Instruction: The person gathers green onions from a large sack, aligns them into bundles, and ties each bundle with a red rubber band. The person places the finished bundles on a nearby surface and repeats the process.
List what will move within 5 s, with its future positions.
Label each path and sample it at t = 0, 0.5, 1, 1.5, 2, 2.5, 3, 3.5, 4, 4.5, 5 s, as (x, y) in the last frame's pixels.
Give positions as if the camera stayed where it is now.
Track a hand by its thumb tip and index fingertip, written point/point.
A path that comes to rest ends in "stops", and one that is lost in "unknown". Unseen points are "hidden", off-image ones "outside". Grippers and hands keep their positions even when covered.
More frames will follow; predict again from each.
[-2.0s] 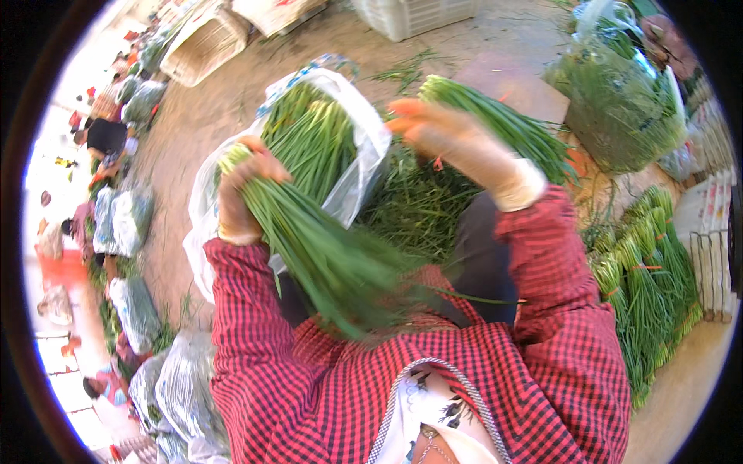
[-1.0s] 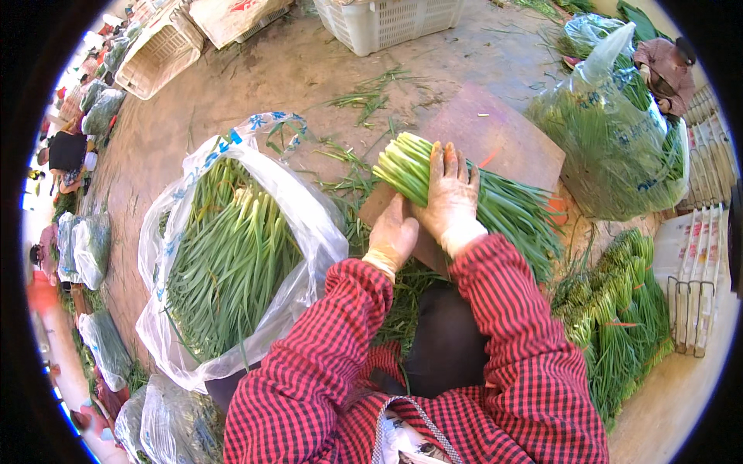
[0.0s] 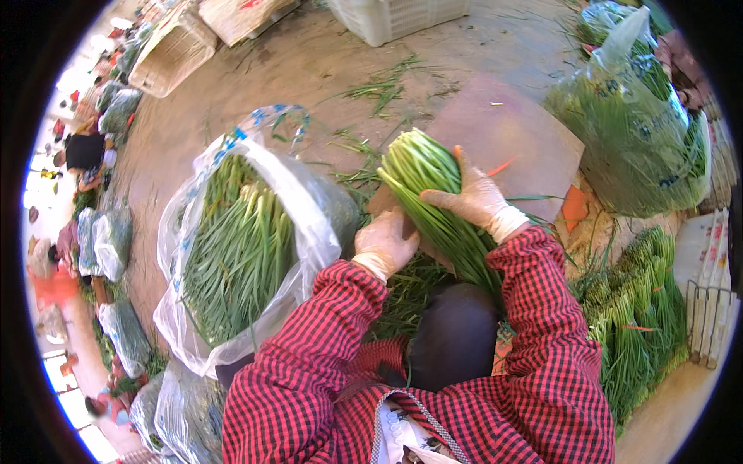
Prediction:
thick bundle of green onions: (443, 209) (455, 254) stops
bunch of green onions: hidden hidden (239, 243) (227, 265) (190, 423) (364, 376) (426, 325) (392, 337) (357, 359) (275, 399) (267, 384)
left hand: (415, 233)/(400, 219) (297, 259)/(292, 247) (299, 225)/(245, 189) (236, 270)/(206, 237) (158, 406)/(141, 364) (298, 332)/(323, 309) (361, 303)/(413, 298) (399, 328)/(409, 326) (355, 422)/(377, 388) (285, 458)/(285, 423) (298, 434)/(291, 408)
right hand: (424, 197)/(461, 149) (302, 267)/(296, 240) (278, 224)/(290, 187) (258, 256)/(278, 202) (200, 441)/(145, 413) (372, 412)/(369, 317) (387, 320)/(415, 270) (391, 361)/(400, 346) (408, 344)/(382, 301) (336, 251)/(326, 242) (291, 362)/(291, 332)

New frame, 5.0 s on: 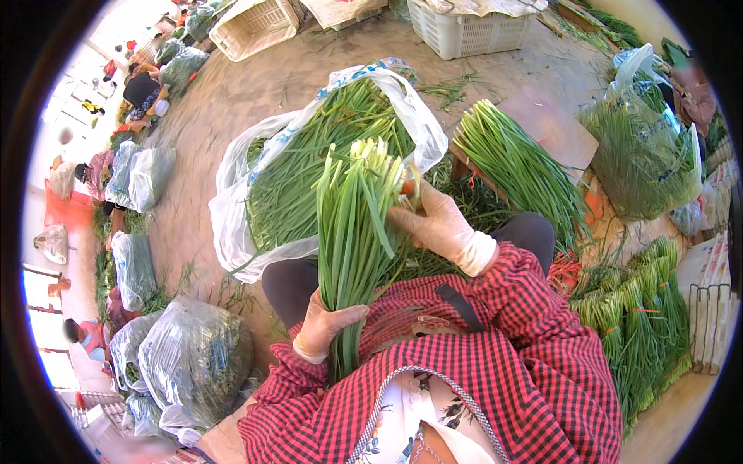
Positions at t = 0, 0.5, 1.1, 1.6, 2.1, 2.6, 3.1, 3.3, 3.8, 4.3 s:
bunch of green onions: (352, 244) (352, 252) (356, 247) (358, 246) (366, 248) (365, 248) (380, 263) (384, 257) (372, 260) (369, 276)
left hand: (364, 310)/(362, 282) (355, 320)/(361, 290) (359, 311)/(372, 290) (339, 316)/(369, 293) (343, 323)/(377, 304) (340, 323)/(372, 301) (368, 331)/(376, 292) (371, 329)/(373, 292) (375, 319)/(376, 291) (357, 338)/(364, 310)
right hand: (394, 212)/(394, 195) (430, 207)/(443, 180) (400, 207)/(400, 204) (454, 175)/(450, 154) (441, 181)/(433, 188) (443, 209)/(440, 183) (452, 199)/(448, 206) (469, 175)/(464, 184) (399, 220)/(406, 193) (468, 181)/(471, 175)

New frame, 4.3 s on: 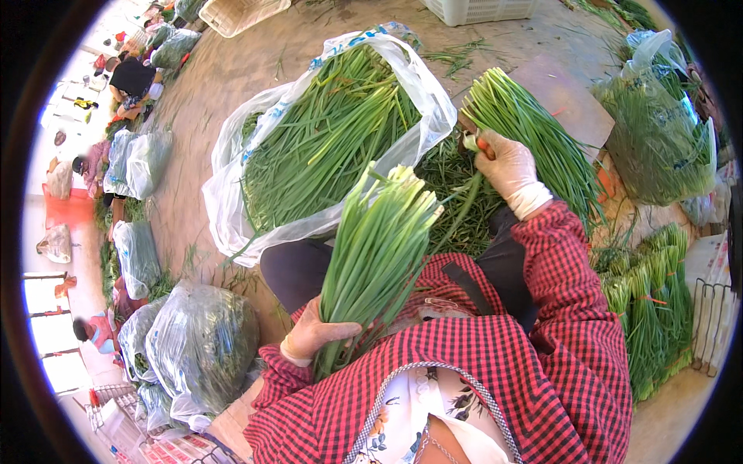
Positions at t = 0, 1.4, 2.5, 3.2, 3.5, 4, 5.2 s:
bunch of green onions: (371, 261) (353, 243) (333, 274) (353, 282) (335, 276) (336, 278) (349, 305)
left hand: (360, 328)/(367, 297) (315, 290)/(305, 251) (290, 291)/(305, 261) (310, 290)/(323, 262) (288, 291)/(298, 263) (294, 286)/(307, 262) (304, 290)/(320, 283)
right hand: (480, 156)/(483, 149) (551, 107)/(544, 109) (408, 243)/(397, 234) (428, 250)/(425, 239) (500, 163)/(506, 158) (402, 251)/(409, 241) (420, 281)/(428, 270)

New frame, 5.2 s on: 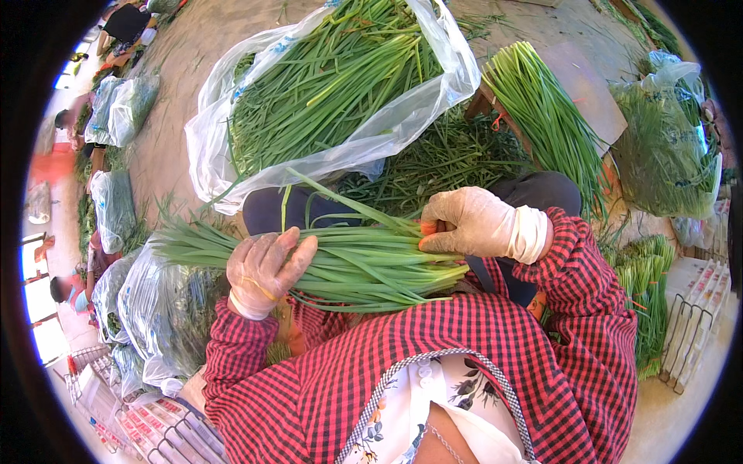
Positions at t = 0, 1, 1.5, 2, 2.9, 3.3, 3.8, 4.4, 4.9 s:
bunch of green onions: (342, 264) (347, 267) (316, 184) (328, 183) (323, 176) (274, 178) (310, 175) (331, 168) (277, 159)
left hand: (292, 244)/(313, 237) (288, 254)/(304, 240) (305, 257)/(302, 227) (324, 274)/(327, 237) (319, 272)/(321, 240) (284, 254)/(302, 200) (309, 266)/(340, 232) (339, 263)/(353, 226) (302, 252)/(308, 219)
right hand: (426, 245)/(433, 233) (386, 199)/(396, 210) (516, 79)/(496, 101) (413, 104)/(410, 87) (575, 73)/(567, 71) (470, 125)/(477, 106) (376, 90)/(381, 70) (394, 92)/(405, 90) (463, 113)/(471, 91)

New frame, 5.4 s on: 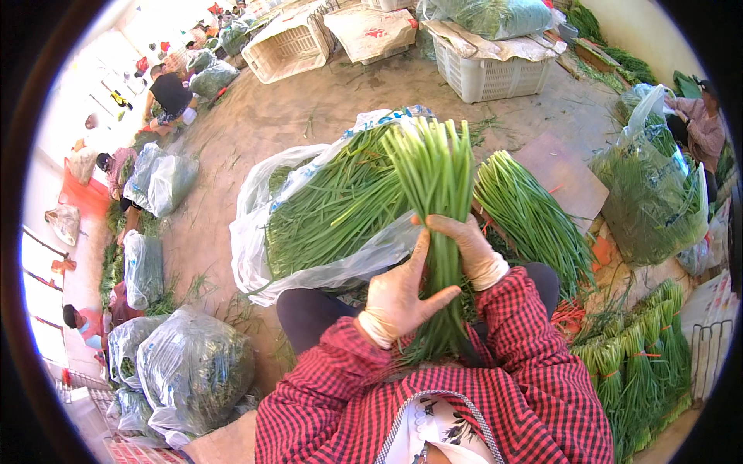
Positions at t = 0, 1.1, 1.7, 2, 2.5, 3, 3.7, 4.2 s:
thick bundle of green onions: (532, 217) (532, 217) (532, 217) (532, 217) (532, 217) (532, 217) (517, 214) (510, 210)
bunch of green onions: (441, 220) (426, 296) (441, 258) (450, 251) (443, 237) (375, 251) (347, 230) (570, 106)
small bunch of green onions: hidden hidden hidden hidden (478, 225) (614, 156) (526, 204) hidden
left hand: (445, 285)/(417, 230) (386, 227)/(397, 203) (425, 188)/(426, 171) (436, 184)/(438, 172) (429, 175)/(432, 171) (336, 176)/(344, 175) (318, 159)/(314, 158) (445, 17)/(457, 21)
right hand: (431, 221)/(422, 210) (374, 247)/(385, 169) (431, 205)/(421, 196) (439, 202)/(435, 191) (472, 183)/(466, 176) (581, 118)/(579, 104) (515, 173)/(528, 163) (500, 193)/(523, 173)

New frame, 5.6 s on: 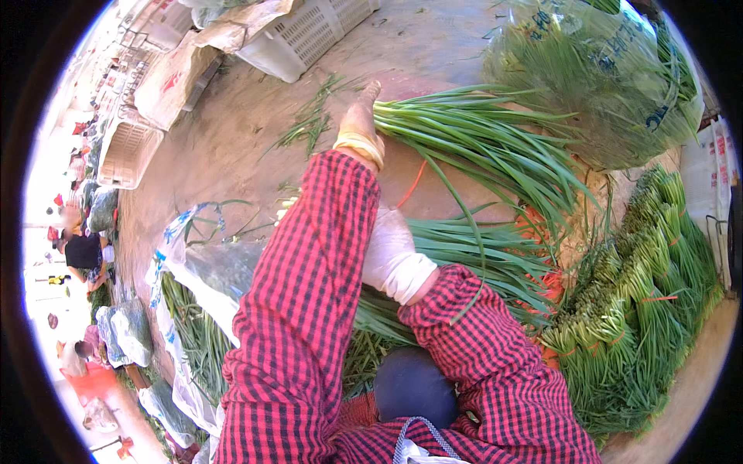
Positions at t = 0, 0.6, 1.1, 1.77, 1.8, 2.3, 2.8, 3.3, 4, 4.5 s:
thick bundle of green onions: (435, 261) (435, 261) (435, 261) (435, 261) (435, 261) (435, 261) (435, 261) (435, 261) (391, 255) (397, 262)
red rubber band: (412, 186) (424, 189) (408, 161) (393, 152) (391, 152) (384, 162) (375, 164) (378, 168) (352, 259) (354, 251)
left hand: (370, 83)/(375, 96) (308, 320)/(304, 313) (375, 365)/(379, 362) (317, 292)/(320, 282) (317, 289)/(320, 280) (309, 281)/(321, 285) (336, 303)/(340, 297) (332, 303)/(334, 289) (351, 275)/(355, 273) (355, 268)/(359, 260)
right hand: (329, 225)/(334, 198) (419, 173)/(422, 176) (415, 181)/(426, 172) (390, 171)/(393, 164) (389, 172)/(393, 165) (387, 174)/(393, 166) (382, 168)/(387, 161) (385, 173)/(387, 166) (362, 214)/(360, 205) (361, 238)/(348, 227)

